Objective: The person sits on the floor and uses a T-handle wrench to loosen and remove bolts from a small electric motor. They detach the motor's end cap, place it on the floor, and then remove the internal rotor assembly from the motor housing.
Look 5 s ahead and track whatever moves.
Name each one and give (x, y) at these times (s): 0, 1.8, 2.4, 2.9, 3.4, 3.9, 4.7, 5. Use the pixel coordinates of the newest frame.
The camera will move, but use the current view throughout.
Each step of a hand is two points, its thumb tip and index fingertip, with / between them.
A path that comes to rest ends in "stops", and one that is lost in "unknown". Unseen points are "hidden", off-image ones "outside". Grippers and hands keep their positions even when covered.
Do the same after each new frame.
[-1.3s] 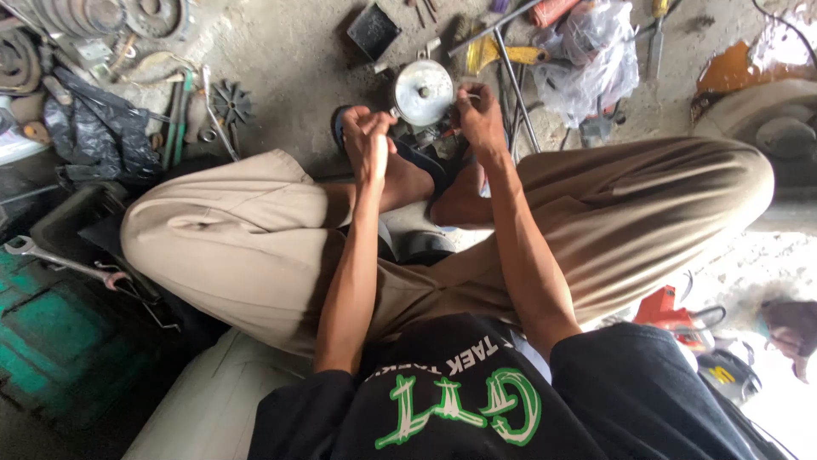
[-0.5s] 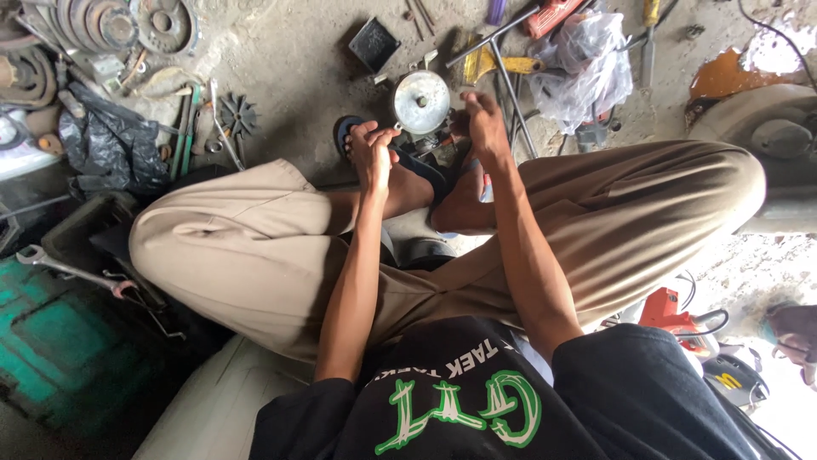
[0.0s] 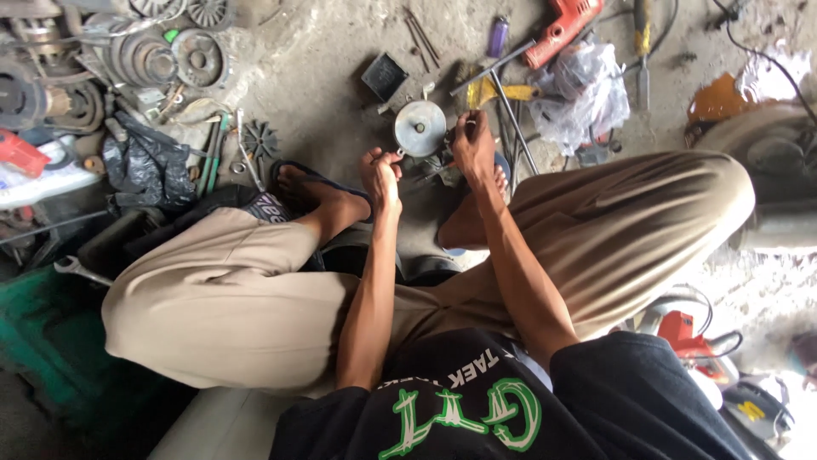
small green electric motor with silver end cap: (420, 134) hidden (371, 166) (379, 172) (384, 174) (385, 180) stops
metal T-handle wrench: (512, 118) hidden hidden (478, 189) (461, 193) (435, 208) (443, 220) (448, 223)
left hand: (396, 154)/(382, 149) (382, 139)/(340, 152) (381, 169)/(357, 164) (377, 189)/(361, 164) (382, 190)/(364, 172) (386, 193)/(368, 171) (375, 191)/(363, 169) (378, 190)/(362, 170)

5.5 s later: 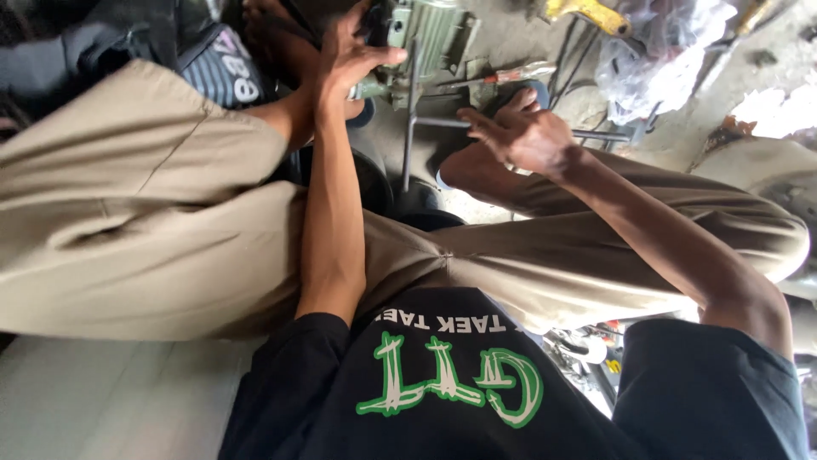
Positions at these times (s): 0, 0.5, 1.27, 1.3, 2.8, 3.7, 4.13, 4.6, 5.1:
small green electric motor with silver end cap: (424, 41) (416, 38) (412, 33) stops
metal T-handle wrench: (517, 129) (529, 102) (522, 99) (522, 98) (530, 97) (546, 102) (554, 112) (559, 103) (557, 91)
left hand: (399, 54)/(388, 10) (395, 49)/outside (401, 49)/outside (401, 50)/outside (396, 39)/outside stops
right hand: (475, 123)/(462, 104) (487, 93)/(476, 64) (476, 98)/(462, 66) (477, 98)/(461, 66) (487, 104)/(471, 75) (489, 108)/(474, 84) (502, 110)/(477, 102) (503, 103)/(496, 85) (500, 93)/(488, 69)

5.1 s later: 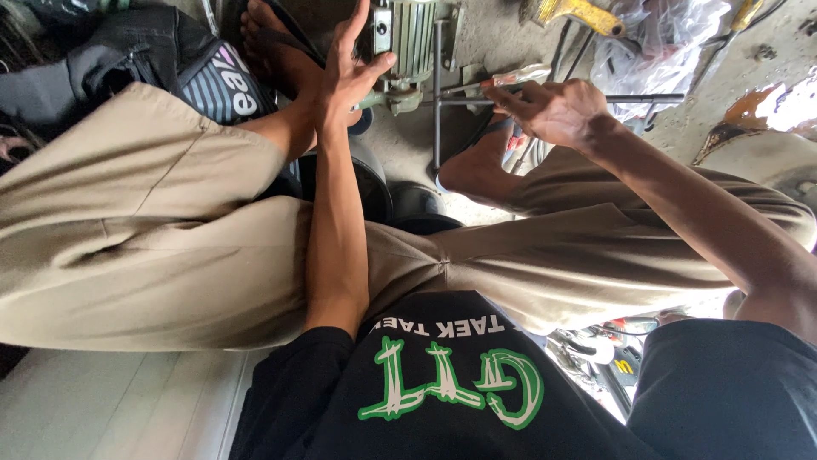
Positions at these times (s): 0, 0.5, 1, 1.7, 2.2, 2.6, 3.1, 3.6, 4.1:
metal T-handle wrench: (557, 101) (565, 66) (543, 102) (545, 102) (541, 89) (545, 86) (562, 64) (543, 104) (556, 98)
right hand: (501, 103)/(488, 80) (519, 62)/(499, 42) (496, 105)/(477, 87) (494, 101)/(478, 85) (488, 99)/(478, 77) (503, 91)/(476, 85) (504, 61)/(493, 41) (491, 105)/(477, 91) (499, 97)/(493, 79)

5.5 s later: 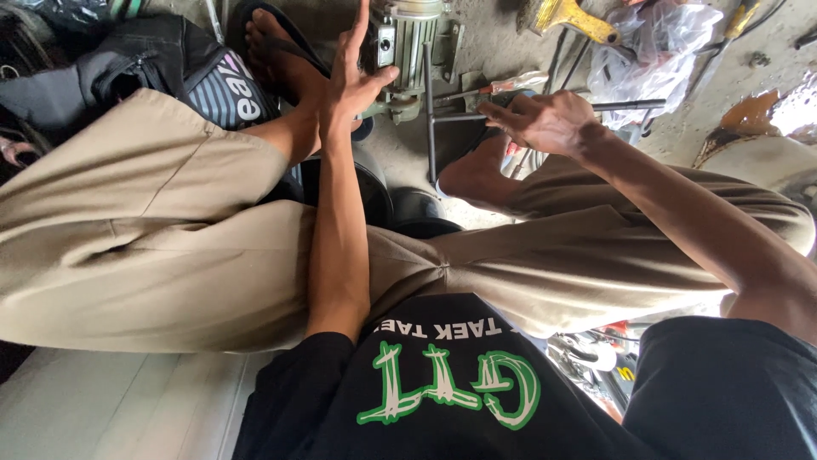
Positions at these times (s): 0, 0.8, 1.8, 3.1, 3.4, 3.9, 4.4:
small green electric motor with silver end cap: (410, 51) (431, 59) (451, 47) (442, 52) stops
metal T-handle wrench: (545, 111) (585, 72) (589, 82) stops
left hand: (388, 73)/(366, 1) (438, 83)/(406, 15) (426, 89)/(408, 27) (380, 24)/(378, 44) (390, 24)/(388, 30) (389, 16)/(383, 29) (389, 16)/(382, 32)
right hand: (494, 118)/(482, 99) (558, 60)/(563, 51) (482, 63)/(486, 75) outside/(473, 4) (472, 1)/(463, 3) (474, 3)/(475, 6) (479, 7)/(479, 10)

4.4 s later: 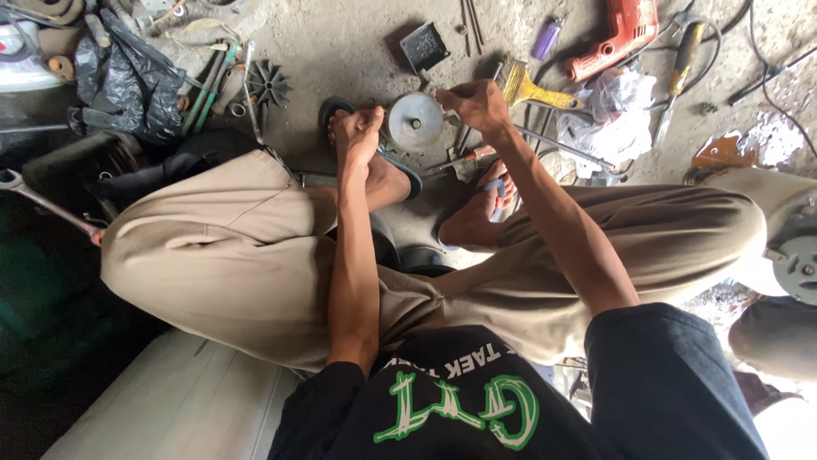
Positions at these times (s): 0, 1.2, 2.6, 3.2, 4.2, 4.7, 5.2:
left hand: (380, 109)/(377, 121) (365, 108)/(369, 112) (353, 89)/(343, 81) (391, 95)/(386, 106) (388, 104)/(375, 92) stops
right hand: (440, 93)/(443, 96) (444, 147)/(440, 146) (448, 106)/(453, 109) (448, 107)/(450, 110) (458, 108)/(468, 85) stops

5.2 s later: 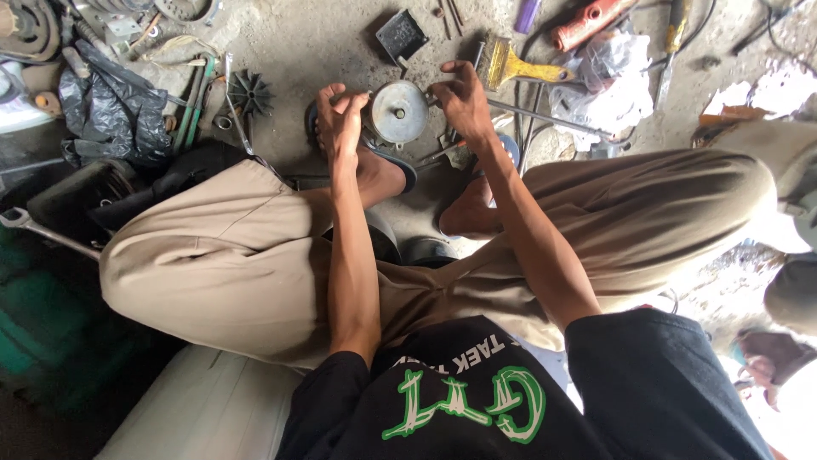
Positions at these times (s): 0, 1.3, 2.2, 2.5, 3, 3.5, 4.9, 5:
left hand: (358, 100)/(343, 89) (372, 141)/(359, 106) (402, 136)/(364, 103) (401, 136)/(366, 104) (406, 135)/(367, 104) (406, 132)/(359, 95) (364, 129)/(354, 106) (353, 112)/(354, 94)
right hand: (437, 88)/(443, 68) (406, 139)/(382, 62) (406, 136)/(381, 66) (401, 141)/(383, 69) (410, 112)/(369, 34) (408, 128)/(367, 54) (439, 105)/(444, 84) (444, 97)/(443, 92)

